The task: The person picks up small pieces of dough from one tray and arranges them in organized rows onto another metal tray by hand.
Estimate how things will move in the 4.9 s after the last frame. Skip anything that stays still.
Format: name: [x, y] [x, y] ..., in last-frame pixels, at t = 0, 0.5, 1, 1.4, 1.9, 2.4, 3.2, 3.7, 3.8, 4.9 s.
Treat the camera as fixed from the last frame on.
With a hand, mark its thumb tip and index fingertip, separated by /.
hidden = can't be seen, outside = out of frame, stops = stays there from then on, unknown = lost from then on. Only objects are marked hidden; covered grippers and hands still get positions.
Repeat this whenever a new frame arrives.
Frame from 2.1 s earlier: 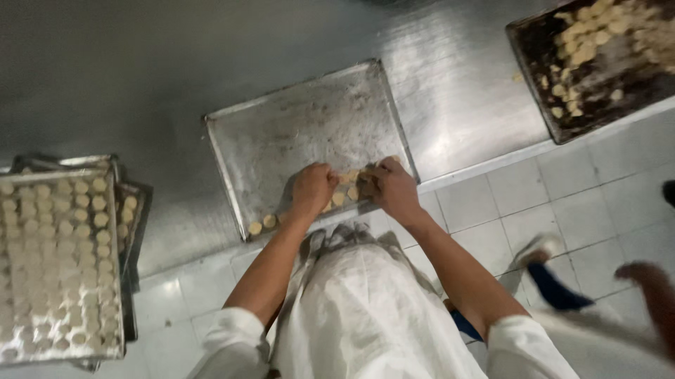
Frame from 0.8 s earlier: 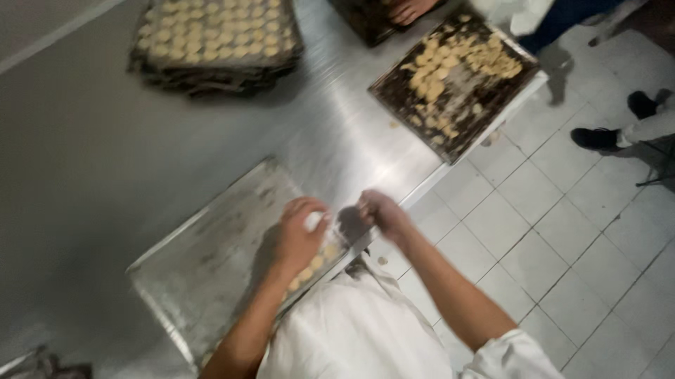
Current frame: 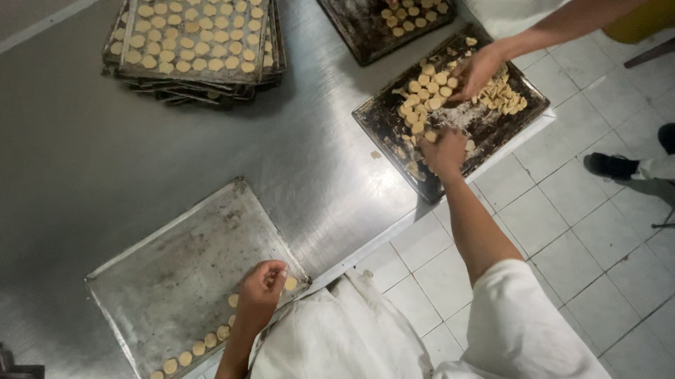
handful of dough discs: [431, 137] [424, 119] [379, 153] [271, 273] [284, 310] [269, 304] [273, 301] [269, 301] [267, 302] [263, 302]
left hand: [283, 272]/[283, 266] [282, 276]/[280, 268] [272, 267]/[271, 260] [264, 282]/[262, 279] [259, 315]/[261, 313] [261, 303]/[263, 303] [264, 305]/[261, 305] [259, 307]/[260, 308] stops
right hand: [426, 139]/[439, 135] [413, 134]/[429, 117] [368, 164]/[362, 149] [263, 276]/[263, 271] [283, 312]/[283, 303] [270, 305]/[273, 308] [279, 303]/[277, 299] [268, 306]/[267, 298] [269, 304]/[268, 297] [264, 307]/[262, 299]

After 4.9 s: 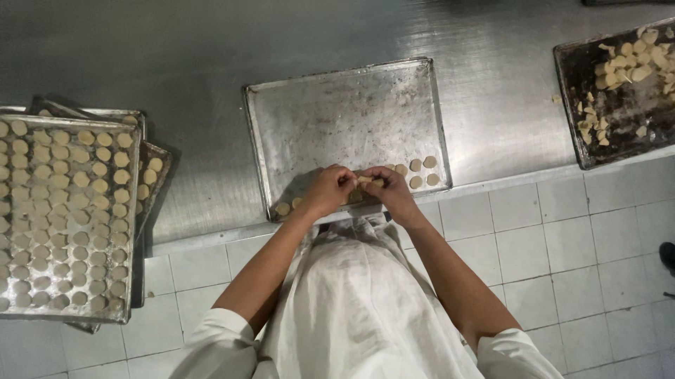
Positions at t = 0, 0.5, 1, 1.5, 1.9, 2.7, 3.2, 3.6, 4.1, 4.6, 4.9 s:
handful of dough discs: [365, 180] [355, 182] [340, 185] [335, 185] [323, 183] [310, 180] [307, 180] [308, 177] [312, 177] [328, 170] [337, 168]
round dough disc: hidden hidden hidden hidden hidden hidden hidden hidden [291, 180] [281, 181] [274, 182]
left hand: [355, 182]/[353, 181] [346, 181]/[344, 180] [326, 184]/[325, 184] [305, 188]/[304, 189] [294, 192]/[293, 191] [286, 188]/[283, 192] [272, 180]/[273, 178] [294, 181]/[292, 181] [294, 181]/[294, 181] [311, 175]/[308, 176] [327, 174]/[324, 175]
right hand: [365, 184]/[364, 176] [357, 185]/[355, 177] [341, 187]/[338, 178] [328, 190]/[326, 182] [316, 187]/[314, 183] [303, 186]/[298, 178] [311, 181]/[312, 177] [306, 182]/[308, 181] [311, 180]/[313, 177] [330, 175]/[326, 162] [337, 174]/[335, 166]

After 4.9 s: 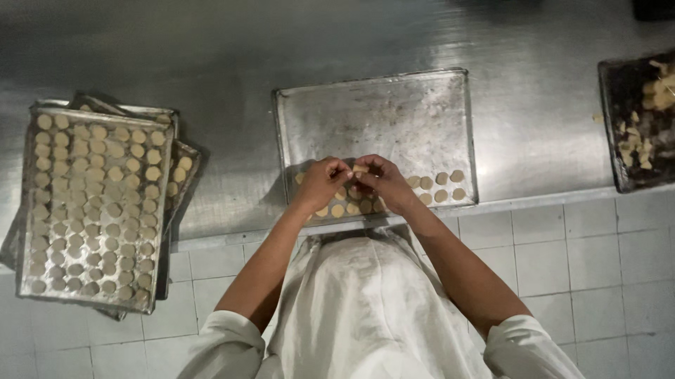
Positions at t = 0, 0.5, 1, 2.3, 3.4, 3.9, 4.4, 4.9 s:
handful of dough discs: [361, 168] [370, 169] [373, 172] [386, 171] [363, 171] [388, 172] [397, 169] [402, 169]
round dough disc: hidden [371, 170] [316, 179] stops
round dough disc: hidden hidden [374, 170] hidden hidden hidden [318, 177] [318, 177]
left hand: [351, 174]/[348, 175] [362, 172]/[355, 173] [362, 170]/[360, 173] [368, 169]/[366, 169] [331, 161]/[335, 161] [364, 173]/[360, 171] [372, 166]/[368, 167] [382, 168]/[378, 167]
right hand: [360, 174]/[358, 166] [369, 176]/[368, 167] [371, 176]/[369, 176] [384, 173]/[383, 170] [363, 177]/[360, 165] [386, 179]/[382, 167] [394, 175]/[393, 166] [402, 172]/[406, 170]

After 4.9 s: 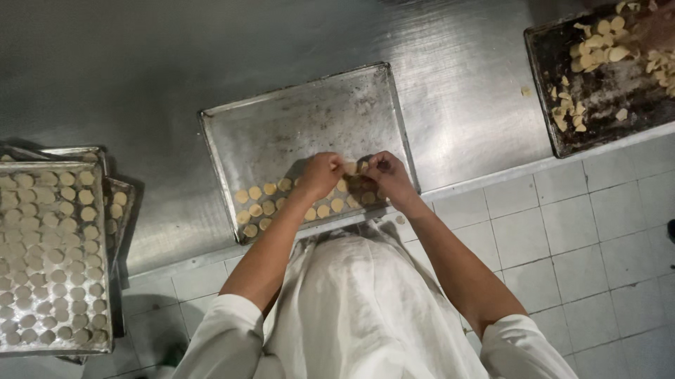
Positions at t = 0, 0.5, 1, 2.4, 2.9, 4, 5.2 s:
handful of dough discs: hidden hidden hidden hidden hidden outside [643, 32]
round dough disc: hidden hidden [364, 165] [409, 127] stops
left hand: [344, 168]/[341, 168] [357, 166]/[348, 165] [365, 166]/[358, 165] [417, 190]/[419, 160] [394, 132]/[385, 115] [431, 128]/[424, 114] [412, 153]/[405, 142]
right hand: [364, 169]/[368, 166] [372, 171]/[375, 170] [377, 169]/[377, 168] [406, 144]/[390, 154] [567, 76]/[566, 73] [597, 2]/outside [633, 38]/[651, 24]

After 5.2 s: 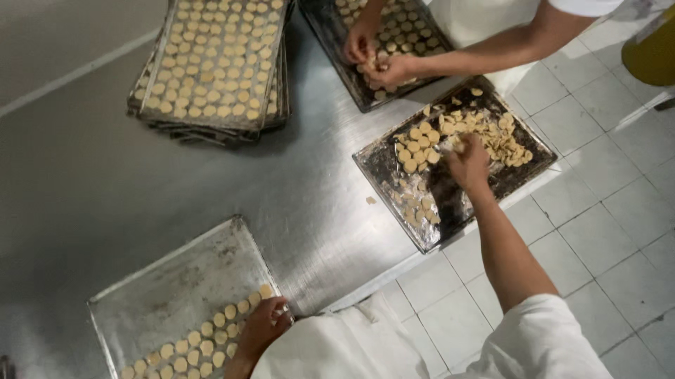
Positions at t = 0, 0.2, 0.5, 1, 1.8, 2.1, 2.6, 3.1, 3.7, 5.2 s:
handful of dough discs: [454, 145] [422, 148] [425, 152] [344, 201] [195, 291] [179, 318] [159, 326] [199, 319] [180, 333] [185, 339]
left hand: [288, 310]/[284, 298] [289, 316]/[286, 302] [282, 322]/[277, 312] [290, 312]/[287, 302] [183, 327]/[182, 327] outside [129, 359]/[131, 351] [165, 347]/[171, 338] [140, 359]/[142, 358] [149, 355]/[148, 358]
right hand: [448, 152]/[457, 138] [425, 161]/[414, 147] [426, 164]/[420, 142] [387, 165]/[390, 156] [191, 286]/[192, 284] [181, 311]/[180, 310] [167, 326]/[167, 322] [195, 318]/[196, 314] [179, 337]/[178, 330] [182, 344]/[180, 335]

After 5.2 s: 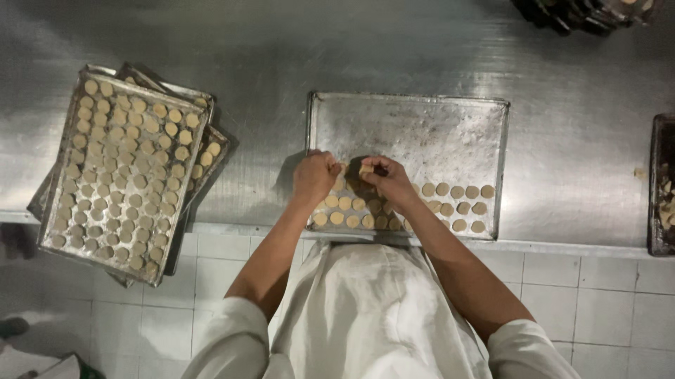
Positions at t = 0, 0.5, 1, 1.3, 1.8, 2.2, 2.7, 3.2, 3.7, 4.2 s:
handful of dough discs: [367, 169] [375, 166] [371, 171] [376, 170] [387, 169] [397, 173] [405, 174] [418, 173] [425, 171] hidden
round dough disc: hidden [343, 162] [321, 164] stops
round dough disc: hidden hidden hidden [356, 166] [340, 168] stops
round dough disc: hidden hidden hidden hidden [382, 169] [370, 169] [355, 169] stops
left hand: [342, 164]/[336, 167] [336, 156]/[337, 162] [361, 173]/[361, 173] [356, 171]/[352, 172] [381, 174]/[375, 174] [389, 174]/[384, 173] [393, 171]/[389, 171] [400, 169]/[394, 167] [419, 173]/[412, 171] [421, 166]/[415, 162]
right hand: [364, 173]/[363, 163] [375, 169]/[372, 160] [373, 174]/[371, 168] [376, 175]/[374, 164] [388, 177]/[386, 168] [398, 178]/[396, 169] [407, 175]/[411, 171] [418, 176]/[420, 175] [426, 180]/[426, 176] [450, 172]/[450, 161]

